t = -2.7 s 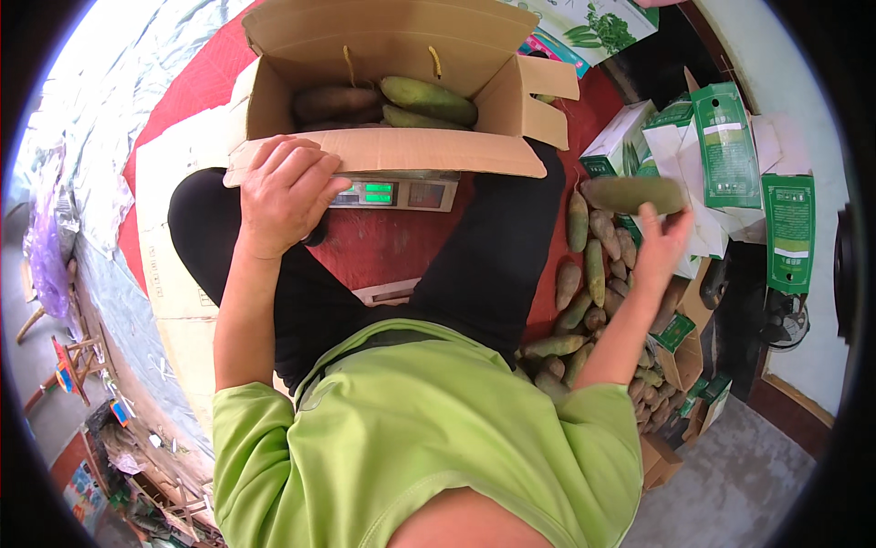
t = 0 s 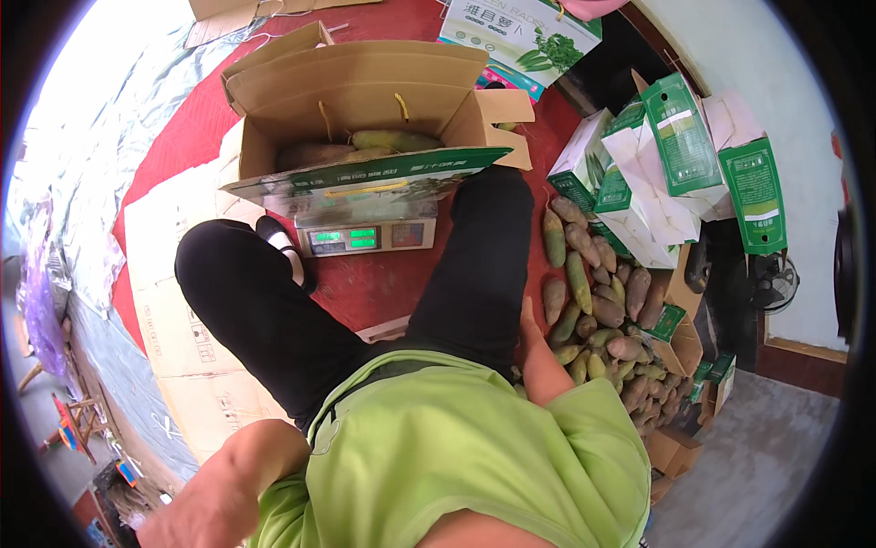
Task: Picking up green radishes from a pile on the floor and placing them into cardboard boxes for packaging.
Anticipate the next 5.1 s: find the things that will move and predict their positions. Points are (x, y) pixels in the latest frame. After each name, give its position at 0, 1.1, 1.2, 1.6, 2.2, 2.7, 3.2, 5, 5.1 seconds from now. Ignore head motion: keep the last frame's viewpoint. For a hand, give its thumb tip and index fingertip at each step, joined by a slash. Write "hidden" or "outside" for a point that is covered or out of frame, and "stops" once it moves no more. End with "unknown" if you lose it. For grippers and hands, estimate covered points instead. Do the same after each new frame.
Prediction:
green and white cardboard gift box: (372, 140) (350, 141) (345, 134) (266, 145) (122, 255) (202, 420) (230, 418) hidden hidden
right hand: (501, 293)/(500, 294) (473, 75)/(473, 69) (466, 69)/(469, 67) (356, 15)/(374, 12) (139, 140)/(148, 130) (210, 371)/(214, 362) (181, 300)/(187, 292) (759, 210)/(755, 211) (758, 208)/(755, 209)

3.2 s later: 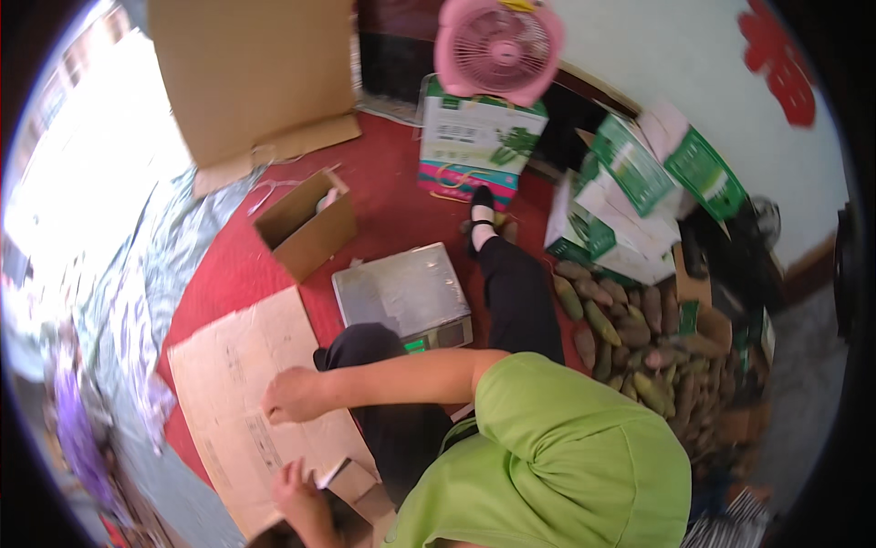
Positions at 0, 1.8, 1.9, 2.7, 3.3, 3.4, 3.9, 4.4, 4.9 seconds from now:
green and white cardboard gift box: (339, 518) hidden hidden hidden (323, 531) stops
green and white cardboard gift box: (695, 164) (702, 163) (699, 160) (673, 128) (391, 256) (371, 264) (400, 275) (392, 277) (391, 271)
left hand: (311, 479)/(298, 464) (322, 433)/(315, 430) (320, 433)/(314, 430) (389, 343)/(380, 318) (366, 344)/(364, 339) (377, 347)/(368, 341) (401, 342)/(386, 303) (380, 322)/(381, 322) (370, 323)/(376, 314)
right hand: (279, 421)/(282, 415) (713, 183)/(712, 186) (712, 181)/(711, 184) (712, 164)/(711, 141) (484, 272)/(487, 257) (485, 268)/(482, 253) (497, 264)/(487, 249) (487, 257)/(482, 238) (529, 236)/(524, 220)

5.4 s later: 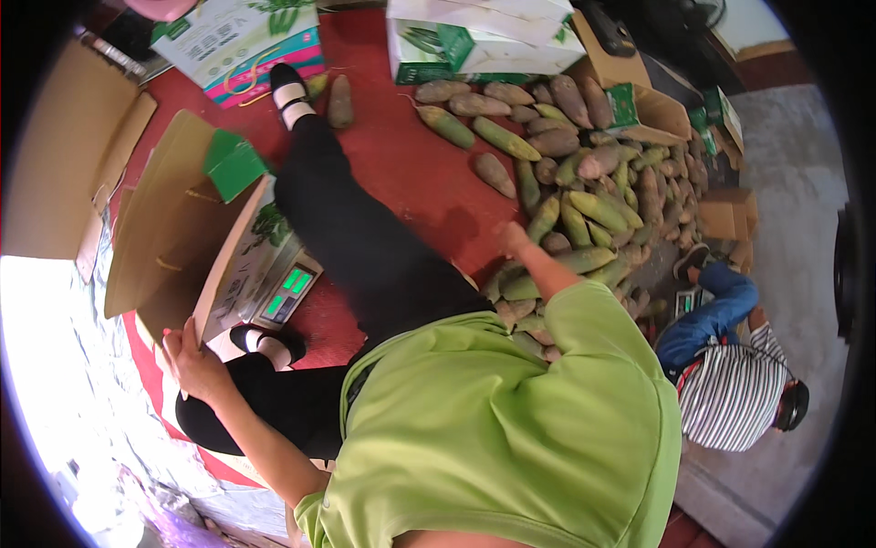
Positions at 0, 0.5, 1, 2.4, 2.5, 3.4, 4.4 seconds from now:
green radish: hidden hidden (560, 264) (188, 316) hidden hidden hidden
green radish: hidden (538, 284) (538, 284) (538, 284) (538, 284) (538, 284) (382, 137)
right hand: (497, 245)/(496, 243) (534, 239)/(534, 226) (578, 284)/(572, 249) (213, 307)/(201, 291) (219, 301)/(208, 290) (527, 285)/(521, 259) (446, 155)/(431, 104)

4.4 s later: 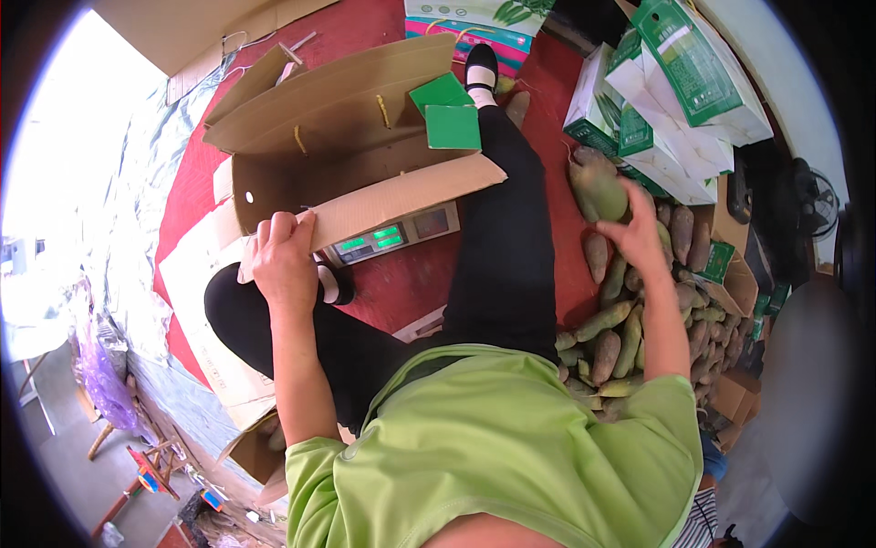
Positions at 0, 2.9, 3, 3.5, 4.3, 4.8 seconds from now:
green radish: (598, 189) hidden hidden hidden (354, 164) (354, 164)
green radish: hidden hidden hidden (553, 343) (576, 276) (563, 66)
left hand: (303, 238)/(310, 217) (764, 477)/(772, 469) (738, 473)/(742, 461) (495, 317)/(498, 279) (317, 236)/(315, 202) (335, 246)/(333, 227)
right hand: (603, 227)/(618, 181) (557, 333)/(555, 329) (559, 335)/(557, 331) (556, 349)/(552, 333) (570, 278)/(578, 258) (589, 69)/(593, 21)

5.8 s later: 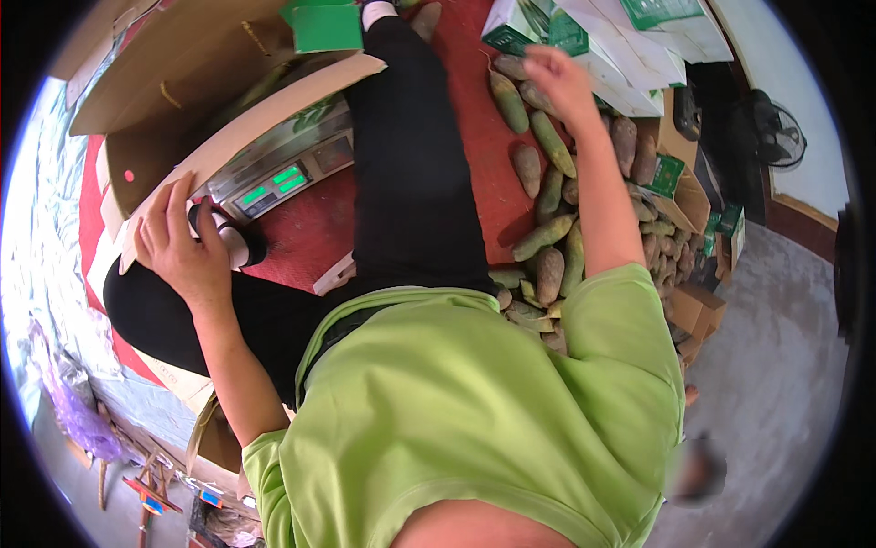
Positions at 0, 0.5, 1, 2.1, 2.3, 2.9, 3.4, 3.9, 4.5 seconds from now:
brownish-purple radish: (549, 273) (549, 273) (546, 273) outside (228, 17) hidden hidden hidden (281, 73)
green radish with a long root: (543, 237) (543, 237) (543, 237) (543, 237) (543, 237) (543, 237) (543, 237) (503, 196) (514, 179)
right hand: (523, 68)/(525, 56) (540, 249)/(541, 247) (535, 267)/(555, 250) outside (251, 25)/outside (448, 30)/(453, 3) (515, 212)/(519, 210) (504, 192)/(513, 197) (500, 183)/(515, 171)

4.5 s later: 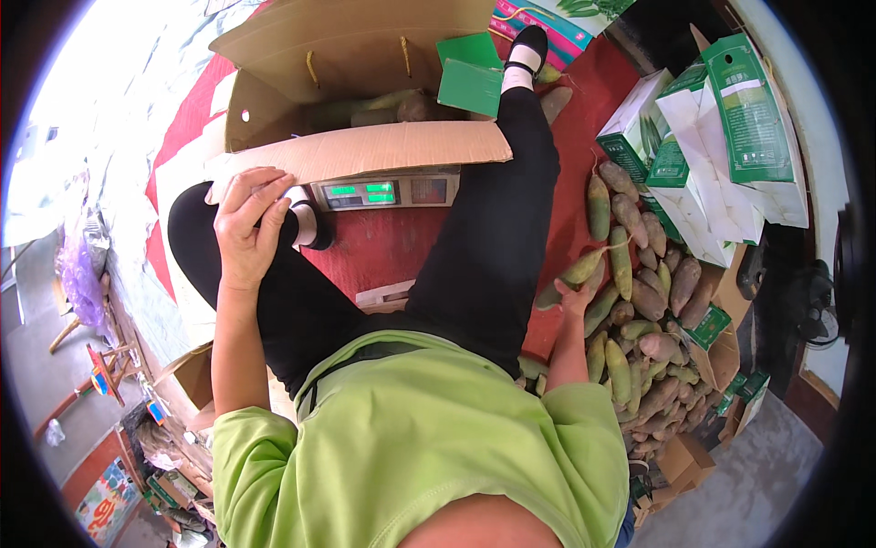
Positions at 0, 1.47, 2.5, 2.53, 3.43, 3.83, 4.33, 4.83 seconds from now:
green radish with a long root: (571, 278) (315, 98) (361, 96) stops
green radish: (617, 371) (617, 371) (617, 371) (617, 371) (625, 364) (624, 317) (618, 131) hidden
left hand: (285, 201)/(285, 181) (296, 207)/(291, 188) (266, 185)/(266, 162) (262, 185)/(261, 162) (274, 188)/(269, 167) (283, 195)/(278, 174) (289, 198)/(279, 178) (294, 197)/(281, 176)
right hand: (557, 276)/(574, 270) (362, 100)/(351, 76) (547, 311)/(552, 310) (547, 317)/(551, 316) (607, 354)/(615, 342) (617, 324)/(635, 305) (662, 148)/(701, 124) (492, 65)/(498, 42)

